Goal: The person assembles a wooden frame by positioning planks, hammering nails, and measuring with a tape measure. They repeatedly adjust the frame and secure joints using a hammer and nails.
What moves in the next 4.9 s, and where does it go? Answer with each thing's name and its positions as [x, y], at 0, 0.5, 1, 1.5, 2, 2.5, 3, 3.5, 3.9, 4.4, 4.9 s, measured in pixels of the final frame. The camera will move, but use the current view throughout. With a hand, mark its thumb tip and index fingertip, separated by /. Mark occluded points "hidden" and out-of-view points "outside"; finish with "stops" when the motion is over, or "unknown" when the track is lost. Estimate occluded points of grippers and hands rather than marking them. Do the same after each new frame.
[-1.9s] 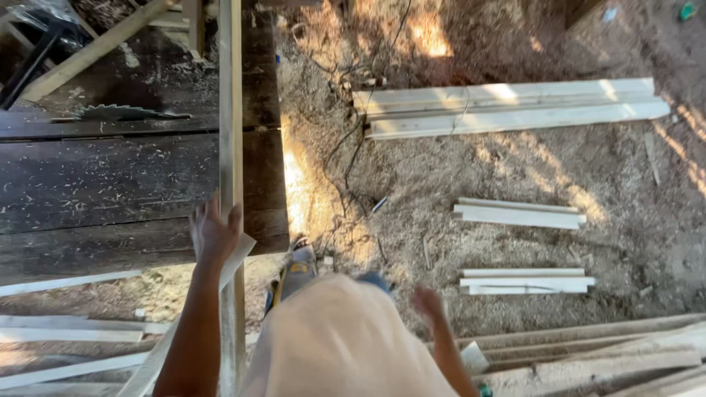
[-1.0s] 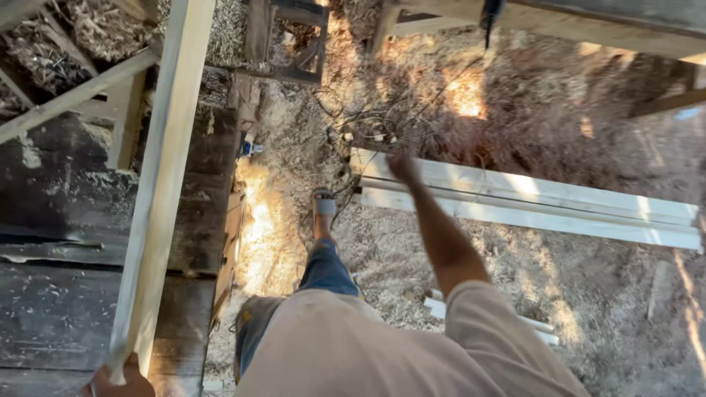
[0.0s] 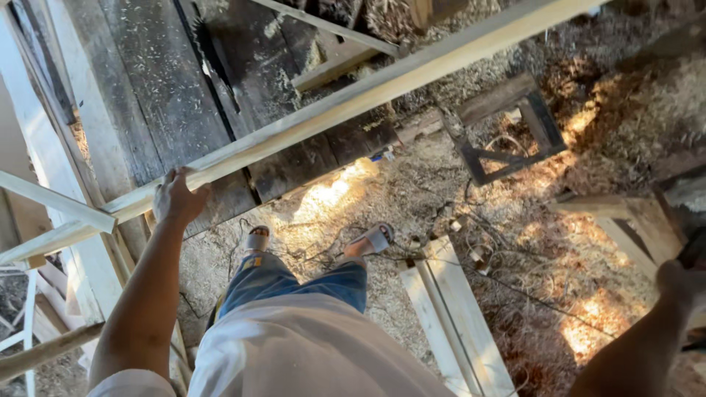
metal try square with black handle: hidden [405, 224] [239, 187] [150, 224] [162, 242] [163, 239] [167, 244] [162, 245] [172, 237] [174, 224] [205, 140]
clump of wood shavings: hidden hidden hidden hidden hidden [313, 14] [313, 14] [313, 14] [332, 11] [313, 54] [232, 115]
left hand: [210, 185]/[191, 167] [267, 223]/[262, 207] [184, 221]/[197, 219] [105, 254]/[119, 247] [130, 263]/[145, 257] [128, 262]/[141, 255] [132, 265]/[145, 259] [127, 266]/[140, 259] [138, 258]/[151, 252] [143, 241]/[156, 237] [225, 153]/[223, 149]

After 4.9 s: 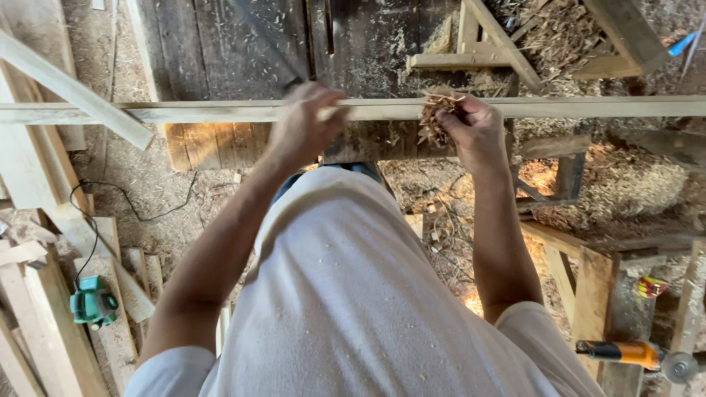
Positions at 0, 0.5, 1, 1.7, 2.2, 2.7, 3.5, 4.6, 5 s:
clump of wood shavings: [439, 116] [417, 125] [450, 145] [497, 175] hidden hidden hidden hidden hidden
left hand: [343, 109]/[336, 100] [398, 132]/[400, 123] [394, 127]/[393, 132] [404, 150]/[400, 149] [409, 152]/[406, 147] [328, 155]/[326, 150] [259, 195]/[257, 197] [259, 205]/[258, 205] [265, 212]/[264, 212]
right hand: [444, 114]/[441, 98] [418, 127]/[414, 119] [449, 151]/[445, 147] [492, 184]/[487, 174] [430, 153]/[426, 148] [516, 103]/[510, 114] [468, 148]/[471, 148] [490, 133]/[490, 131] [543, 99]/[539, 107]

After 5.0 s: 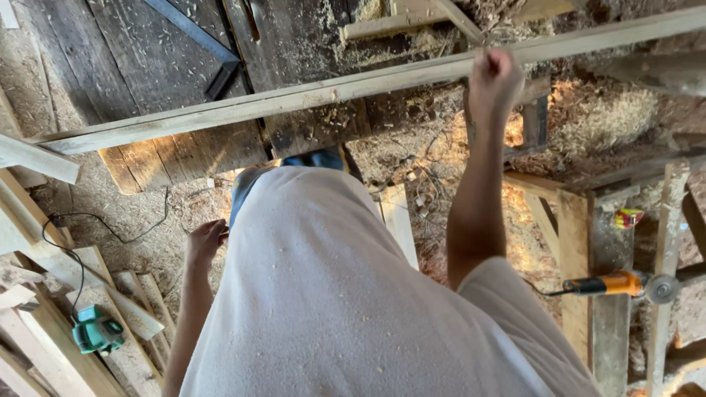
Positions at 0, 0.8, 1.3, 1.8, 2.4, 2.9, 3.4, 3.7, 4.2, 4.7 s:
metal try square with black handle: [203, 39] [203, 39] [203, 39] [203, 39] [203, 39] [203, 39] [203, 39] [216, 26] [242, 1] [142, 113]
left hand: [223, 220]/[224, 219] [227, 240]/[231, 240] [238, 241]/[241, 244] [226, 252]/[232, 249] [194, 249]/[207, 247] [137, 329]/[145, 323] [121, 323]/[135, 317] [104, 328]/[116, 323] [132, 339]/[147, 335] [40, 306]/[59, 301]
right hand: [482, 49]/[479, 59] outside outside outside outside outside outside [208, 60]/[223, 65] [241, 15]/[243, 6] [133, 117]/[98, 109]

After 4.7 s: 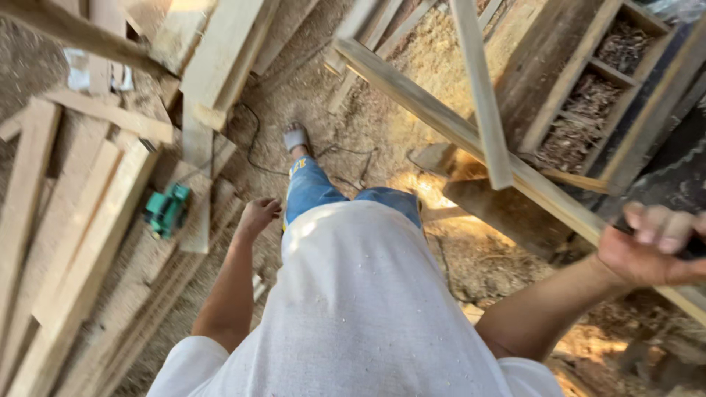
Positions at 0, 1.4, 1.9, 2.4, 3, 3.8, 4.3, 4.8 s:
metal try square with black handle: [673, 240] [456, 92] [477, 213] [488, 126] [498, 36] outside outside [697, 21]
narrow pale wooden brace strip: [479, 79] [479, 79] [476, 139] [470, 60] [499, 97] [506, 87] [506, 87] [494, 93]
left hand: [283, 194]/[283, 198] outside outside outside outside outside outside [687, 18]/outside
right hand: outside/[688, 232] [499, 23]/[491, 28] [535, 186]/[525, 176] unknown

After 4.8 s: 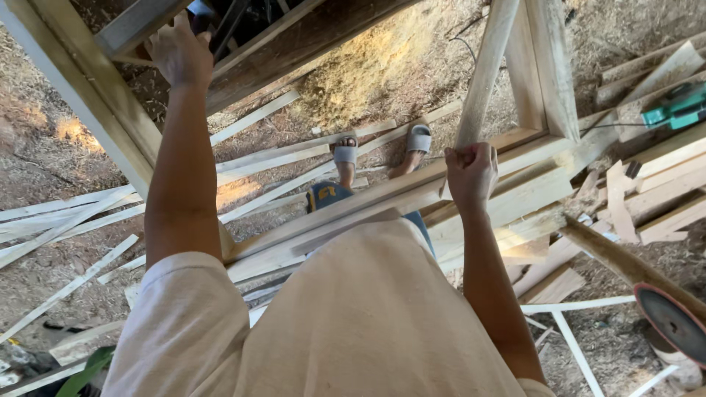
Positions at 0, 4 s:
metal try square with black handle: [199, 13] outside
black claw hammer: [228, 26] [448, 181]
narrow pale wooden brace strip: [488, 66] [503, 75]
left hand: [214, 23]/outside outside
right hand: [447, 151]/[465, 154] [458, 157]/[444, 159]

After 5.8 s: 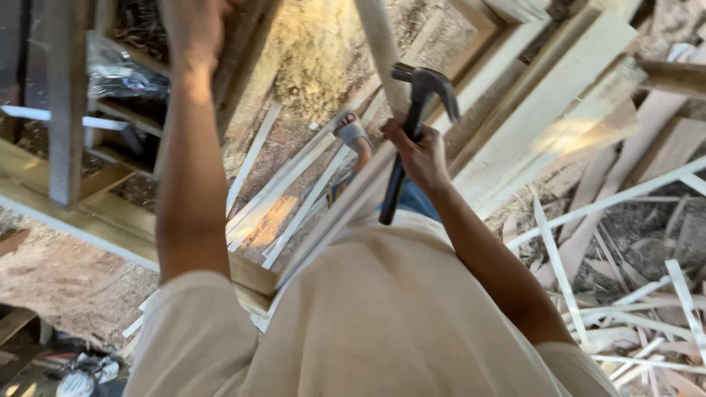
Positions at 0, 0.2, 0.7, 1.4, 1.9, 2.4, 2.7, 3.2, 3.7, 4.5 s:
black claw hammer: [409, 132] [407, 131] [521, 160] [478, 183] [453, 195] [443, 184] [456, 183] [461, 195] [466, 193] [472, 195]
narrow pale wooden brace strip: [381, 44] [380, 46] [365, 73] [398, 81] [399, 103] [401, 125] stops
right hand: [392, 126]/[386, 130] [393, 120]/[384, 122] [506, 145]/[493, 155] [459, 192]/[462, 197] [441, 205]/[446, 200] [431, 192]/[441, 189] [442, 184]/[447, 195] [454, 216]/[459, 214] [458, 213]/[466, 211] [466, 215]/[462, 211]

